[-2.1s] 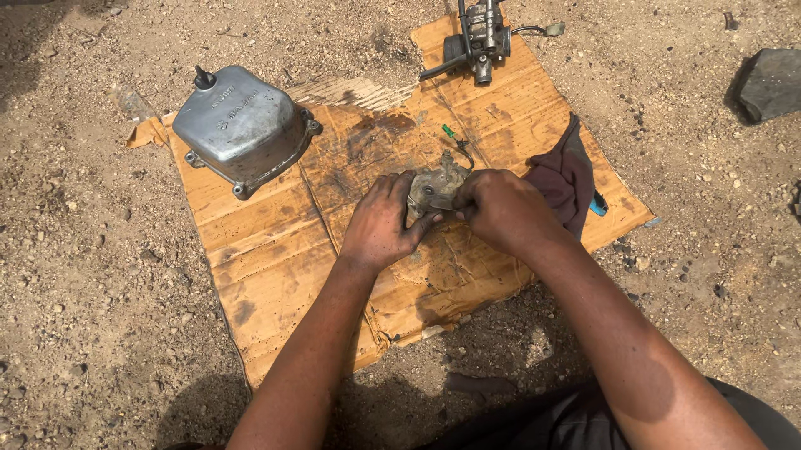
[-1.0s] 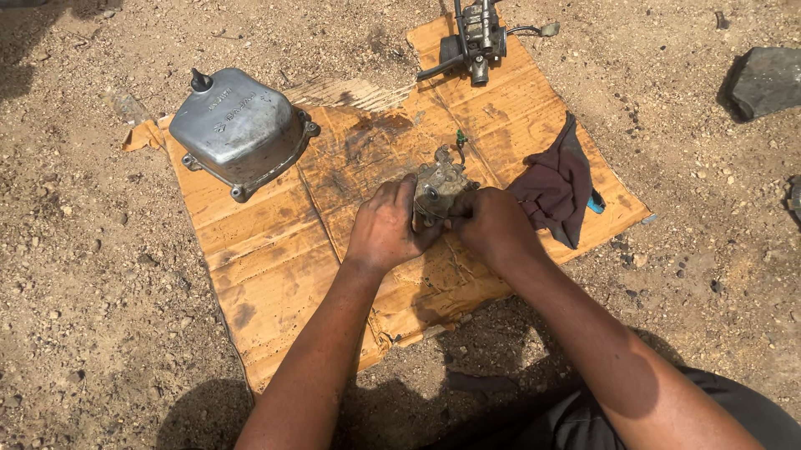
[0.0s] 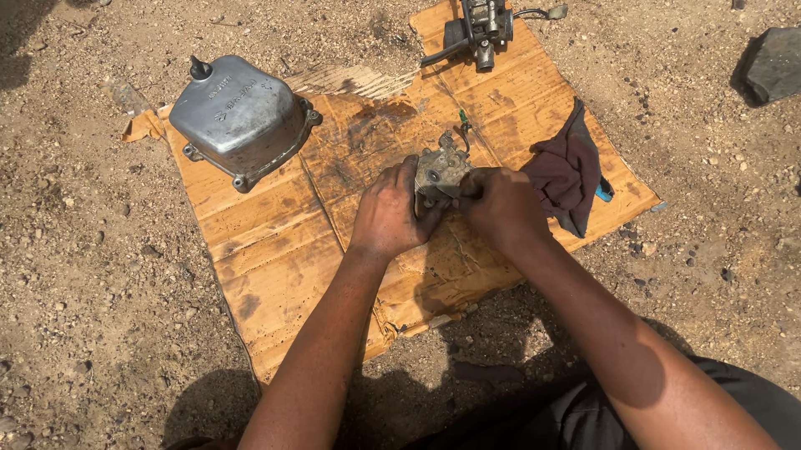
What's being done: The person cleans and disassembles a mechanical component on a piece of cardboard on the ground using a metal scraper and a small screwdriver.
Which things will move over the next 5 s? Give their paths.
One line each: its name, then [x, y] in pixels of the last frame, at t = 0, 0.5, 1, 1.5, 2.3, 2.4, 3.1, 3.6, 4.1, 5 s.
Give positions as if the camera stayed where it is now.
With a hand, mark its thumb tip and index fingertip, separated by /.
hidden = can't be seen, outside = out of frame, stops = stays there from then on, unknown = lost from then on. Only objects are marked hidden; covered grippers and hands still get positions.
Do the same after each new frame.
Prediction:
grimy metal engine part with green-tipped wire: [441, 172] [443, 175] [441, 170] [439, 166] [441, 177] [440, 178] [442, 182] [445, 182] [450, 182] [455, 183]
flat metal scraper blade: [456, 194] [449, 198] [443, 193] [445, 201] [468, 193] [465, 194] [454, 199] [456, 199] [464, 200] [482, 188]
left hand: [441, 207]/[408, 156] [440, 208]/[410, 158] [438, 214]/[412, 163] [436, 212]/[408, 163] [442, 198]/[412, 157] [436, 200]/[412, 161] [422, 191]/[416, 156] [426, 191]/[418, 156] [433, 193]/[421, 157] [438, 193]/[423, 157]
right hand: [459, 200]/[467, 197] [449, 202]/[459, 204] [443, 208]/[457, 207] [443, 212]/[457, 211] [464, 208]/[473, 201] [467, 207]/[472, 199] [473, 208]/[468, 205] [472, 204]/[466, 194] [467, 214]/[468, 206] [489, 197]/[488, 190]

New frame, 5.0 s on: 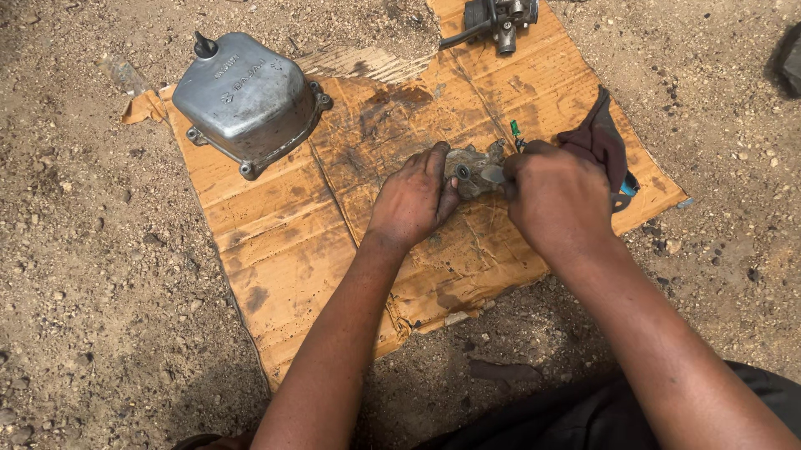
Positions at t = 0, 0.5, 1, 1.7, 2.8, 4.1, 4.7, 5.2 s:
grimy metal engine part with green-tipped wire: [472, 171] [475, 173] [478, 166] [481, 169] [478, 163] [484, 165] [482, 163] [500, 147]
flat metal scraper blade: [503, 177] [492, 189] [520, 190] [518, 190] [522, 186] [526, 195] [540, 189] [554, 177]
left hand: [454, 182]/[439, 144] [466, 190]/[445, 148] [480, 225]/[457, 149] [476, 226]/[471, 141] [476, 216]/[466, 134] [474, 222]/[469, 137] [472, 219]/[465, 136] [479, 218]/[488, 152]
right hand: [511, 187]/[509, 179] [481, 209]/[495, 200] [496, 200]/[497, 187] [502, 196]/[509, 188] [505, 193]/[498, 177] [507, 200]/[500, 185] [506, 199]/[502, 170] [559, 88]/[518, 126]

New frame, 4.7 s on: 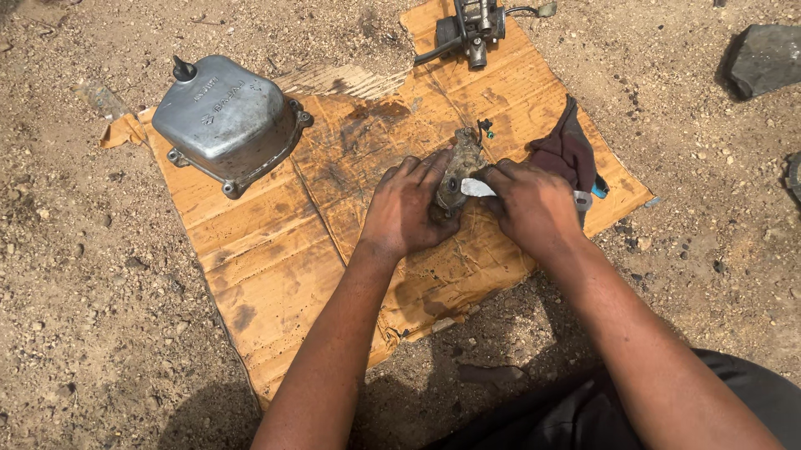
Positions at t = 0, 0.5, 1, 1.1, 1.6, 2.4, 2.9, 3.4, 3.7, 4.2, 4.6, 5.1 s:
grimy metal engine part with green-tipped wire: [459, 171] [476, 155] [468, 164] [461, 158] [453, 177] [450, 172] [439, 163] [406, 171] [434, 168] [450, 158] [448, 157] [439, 168]
flat metal scraper blade: [516, 194] [528, 182] [521, 158] [514, 160] [503, 188] [509, 186] [521, 153] [476, 183] [469, 209] [461, 193] [448, 195] [430, 208]
left hand: [453, 226]/[441, 146] [459, 225]/[464, 160] [390, 192]/[373, 137] [356, 181]/[327, 135] [348, 179]/[323, 142] [416, 193]/[396, 140] [412, 133]/[417, 142] [367, 152]/[403, 158] [395, 146]/[422, 152] [425, 141]/[418, 139] [421, 139]/[431, 141] [423, 151]/[427, 152]
right hand: [485, 205]/[479, 177] [528, 97]/[492, 134] [494, 146]/[491, 141] [496, 142]/[489, 139] [472, 155]/[469, 164] [491, 145]/[482, 152] [512, 104]/[484, 116] [489, 188]/[478, 175] [466, 209]/[477, 207] [465, 200]/[479, 199] [456, 190]/[473, 199] [440, 196]/[445, 215]

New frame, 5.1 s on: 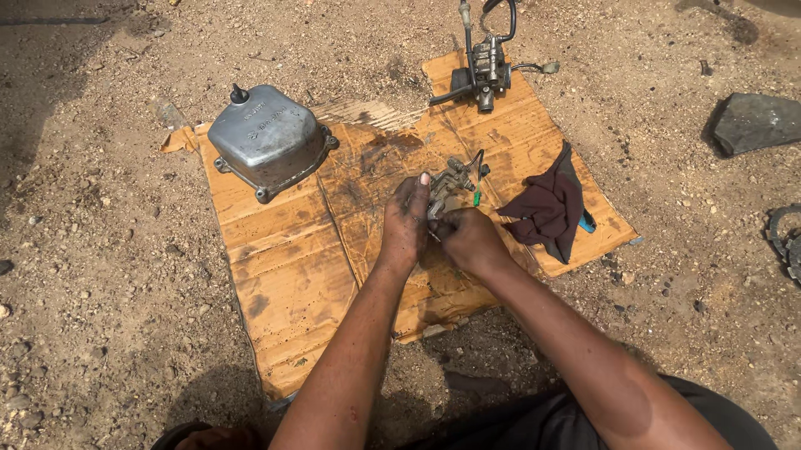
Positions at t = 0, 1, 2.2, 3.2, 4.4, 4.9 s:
grimy metal engine part with green-tipped wire: [444, 193] [404, 178] [448, 182] [437, 198] [438, 203] [439, 206]
flat metal scraper blade: [436, 228] [486, 222] [459, 209] [489, 212] [490, 216] [483, 219]
left hand: [430, 176]/[437, 179] [359, 170]/[409, 166] [420, 166]/[435, 170] [403, 168]/[432, 208] [405, 176]/[424, 212] [409, 178]/[428, 216]
right hand: [445, 218]/[449, 236] [476, 206]/[468, 203] [483, 226]/[466, 211] [483, 228]/[460, 220] [481, 237]/[456, 226] [475, 240]/[458, 232]

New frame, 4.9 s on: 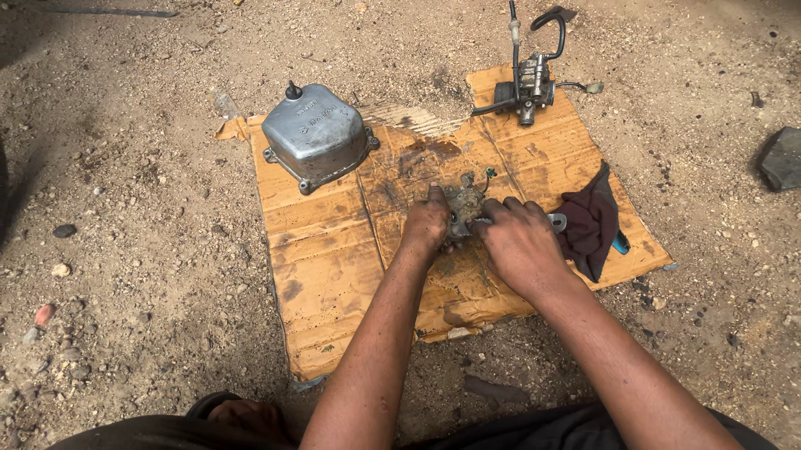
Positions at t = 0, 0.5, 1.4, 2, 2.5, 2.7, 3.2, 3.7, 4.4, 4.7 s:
grimy metal engine part with green-tipped wire: [463, 210] [464, 216] [459, 210] [455, 209] [464, 216] [464, 214] [468, 220] [468, 220] [470, 220] [475, 228]
flat metal scraper blade: [507, 225] [508, 233] [508, 226] [495, 219] [501, 229] [484, 236] [481, 246] [476, 248] [501, 259] [505, 268]
left hand: [435, 180]/[451, 219] [439, 188]/[447, 227] [431, 182]/[427, 205] [425, 179]/[427, 208] [435, 192]/[442, 219] [438, 198]/[440, 220] [445, 211]/[445, 216] [444, 210]/[446, 227] [448, 212]/[449, 228] [450, 212]/[448, 219]
right hand: [497, 245]/[480, 236] [503, 253]/[489, 247] [498, 237]/[480, 223] [490, 224]/[490, 223] [491, 243]/[492, 237] [477, 246]/[475, 238] [468, 250]/[473, 249] [477, 256]/[469, 246] [482, 261]/[477, 256] [491, 264]/[472, 246]

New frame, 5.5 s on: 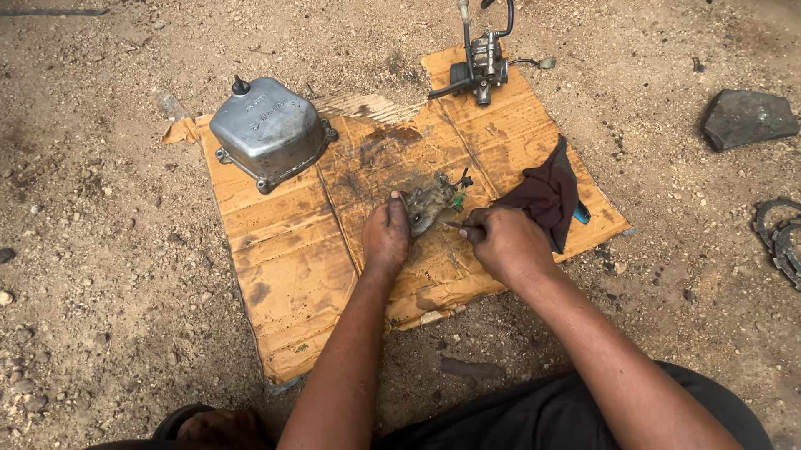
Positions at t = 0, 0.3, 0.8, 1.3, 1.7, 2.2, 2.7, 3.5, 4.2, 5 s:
flat metal scraper blade: [473, 229] [466, 234] [471, 219] [468, 221] [467, 222] [462, 225] [457, 229] [455, 231] [449, 228] [442, 226]
left hand: [395, 192]/[400, 218] [396, 183]/[393, 201] [400, 178]/[401, 205] [401, 181]/[403, 204] [401, 182]/[401, 204] stops
right hand: [464, 232]/[470, 235] [455, 237]/[452, 233] [451, 232]/[456, 230] [448, 234]/[451, 231] [443, 232]/[444, 229] [437, 235]/[447, 226] [437, 233]/[447, 227] [433, 235]/[445, 224] [430, 236]/[445, 228] [432, 225]/[440, 226]

